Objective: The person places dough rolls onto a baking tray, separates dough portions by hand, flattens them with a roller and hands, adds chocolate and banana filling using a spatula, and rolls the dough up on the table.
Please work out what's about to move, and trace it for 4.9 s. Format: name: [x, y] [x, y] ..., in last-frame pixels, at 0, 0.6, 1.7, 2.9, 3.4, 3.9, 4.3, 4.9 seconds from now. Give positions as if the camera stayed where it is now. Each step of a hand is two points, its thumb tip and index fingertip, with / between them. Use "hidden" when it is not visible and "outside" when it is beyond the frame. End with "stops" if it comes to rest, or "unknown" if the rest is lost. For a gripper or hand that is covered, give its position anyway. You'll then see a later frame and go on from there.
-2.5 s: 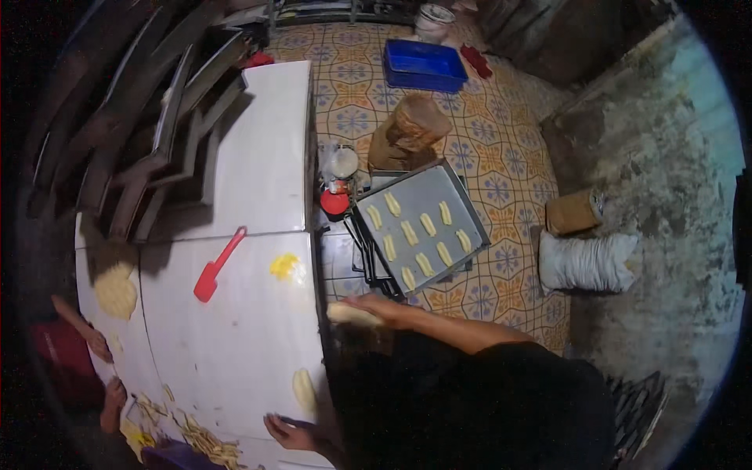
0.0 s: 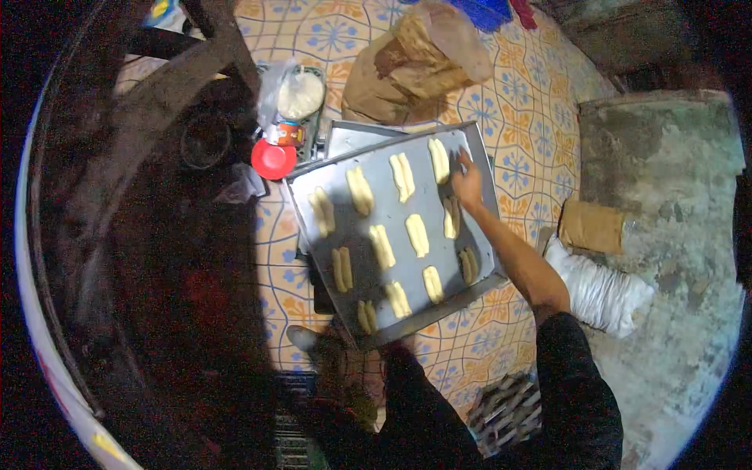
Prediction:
right hand: [458, 166]/[462, 147] [193, 461]/[143, 423] outside outside outside unknown

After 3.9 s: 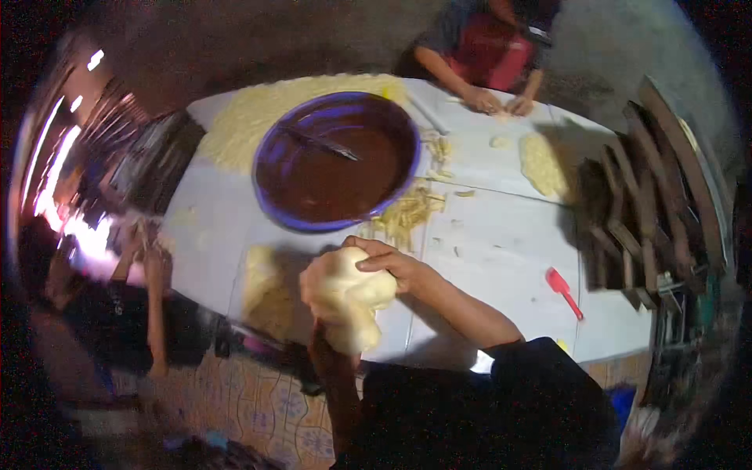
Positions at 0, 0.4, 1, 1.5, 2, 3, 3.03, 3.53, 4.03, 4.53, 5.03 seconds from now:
clump of dough portions: [349, 296] [509, 265] [498, 241] [511, 242] [491, 244] [509, 249] [509, 249] [507, 248] [511, 249] [503, 250] [498, 246]
small dough piece: hidden hidden hidden [575, 258] [620, 277] [578, 253] stops
left hand: [327, 313]/[334, 293] [481, 260]/[484, 243] [534, 257]/[540, 231] unknown
right hand: [357, 263]/[340, 249] [528, 234]/[517, 218] [535, 247]/[538, 235] [593, 257]/[592, 255] [641, 276]/[642, 267] [612, 252]/[621, 243] [615, 253]/[624, 245] [613, 243]/[619, 237] [528, 231]/[533, 215] [579, 227]/[581, 211] [625, 222]/[631, 206]

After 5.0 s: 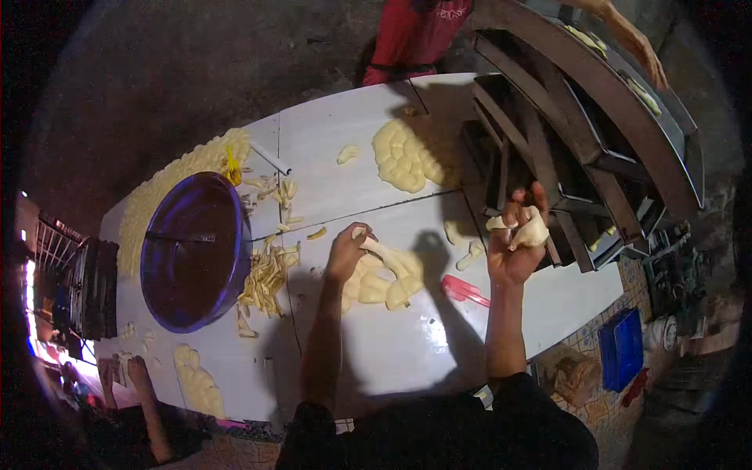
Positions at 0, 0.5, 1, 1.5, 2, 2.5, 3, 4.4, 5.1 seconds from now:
clump of dough portions: [381, 275] [390, 275] [388, 279] [383, 285] [379, 287] [379, 287] [377, 280] [359, 278] [357, 278]
left hand: [368, 228]/[374, 229] [385, 206]/[387, 213] [450, 299]/[444, 291] [452, 273]/[443, 255] [488, 277]/[484, 260] [441, 296]/[444, 278] [429, 294]/[419, 270] [399, 298]/[397, 285] [360, 297]/[352, 283]
right hand: [519, 207]/[526, 178] [413, 249]/[408, 226] [433, 262]/[430, 248] [474, 261]/[469, 248] [468, 289]/[483, 250] [484, 293]/[494, 269] [512, 289]/[517, 272] [491, 244]/[486, 227] [389, 241]/[387, 221]

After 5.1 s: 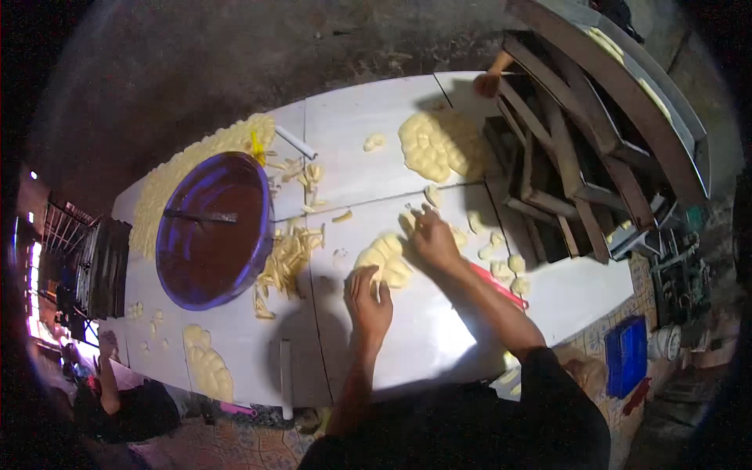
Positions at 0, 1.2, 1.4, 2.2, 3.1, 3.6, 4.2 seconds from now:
clump of dough portions: [383, 261] [377, 275] [392, 263] [367, 269] [377, 268] [364, 276] [362, 277]
left hand: [383, 281]/[376, 267] [375, 255]/[363, 227] [389, 265]/[385, 256] [353, 251]/[338, 231] [386, 280]/[389, 256] [369, 291]/[372, 274] [433, 297]/[407, 267]
right hand: [415, 227]/[413, 208] [377, 259]/[379, 254] [403, 230]/[404, 226] [434, 233]/[435, 219] [417, 266]/[423, 231] [438, 299]/[428, 284] [423, 256]/[413, 262]

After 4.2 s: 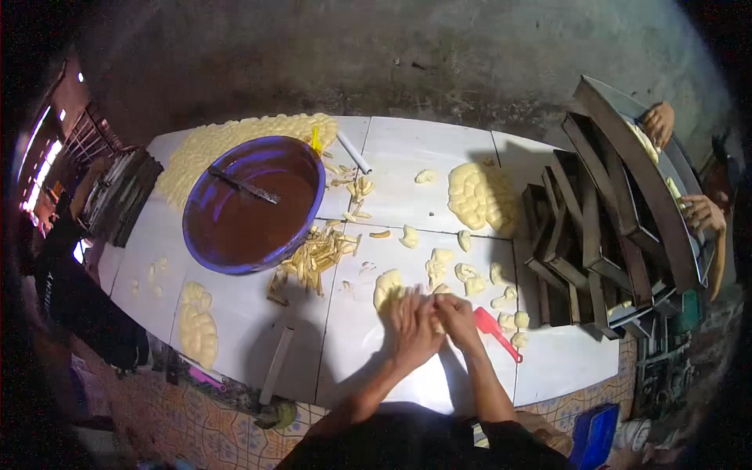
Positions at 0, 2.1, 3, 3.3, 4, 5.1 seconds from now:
dough portion: hidden [330, 320] hidden hidden [307, 367] [391, 365]
left hand: [441, 329]/[428, 295] [321, 311]/[330, 299] [324, 358]/[336, 356] [326, 356]/[334, 352] [311, 369]/[307, 358] [411, 395]/[402, 360]
right hand: [443, 290]/[431, 294] [388, 320]/[387, 298] [387, 343]/[387, 323] [459, 405]/[483, 388] [384, 402]/[379, 374] [404, 388]/[402, 366]

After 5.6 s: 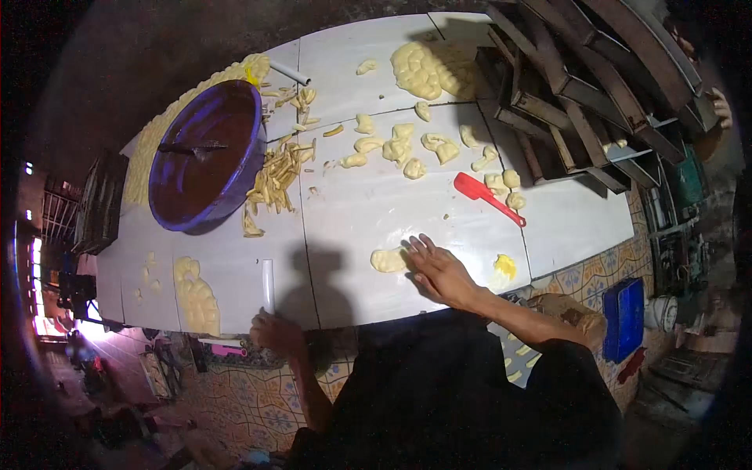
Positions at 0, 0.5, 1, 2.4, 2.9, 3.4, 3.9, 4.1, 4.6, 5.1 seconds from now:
red spatula: [486, 196] [486, 196] [486, 196] [267, 120] [205, 169] [236, 169] [321, 207] [390, 248] [424, 275] [487, 208]
white pipe rolling pin: [268, 303] [397, 288] [383, 221] [257, 302] [258, 299] [256, 298] [261, 304] [265, 303] [269, 302] [272, 291]
left hand: [287, 304]/[272, 295] [372, 299]/[375, 281] [354, 179]/[330, 160] [287, 300]/[278, 287] [288, 301]/[279, 287] [287, 300]/[277, 286] [286, 299]/[274, 284] [287, 298]/[277, 282] [281, 298]/[269, 284] [284, 291]/[270, 272]
right hand: [415, 275]/[409, 247] [426, 288]/[423, 271] [403, 198]/[403, 186] [294, 124]/[290, 116] [230, 168]/[229, 168] [246, 193]/[248, 190] [338, 199]/[332, 205] [408, 255]/[391, 253] [426, 289]/[416, 267] [411, 208]/[408, 195]

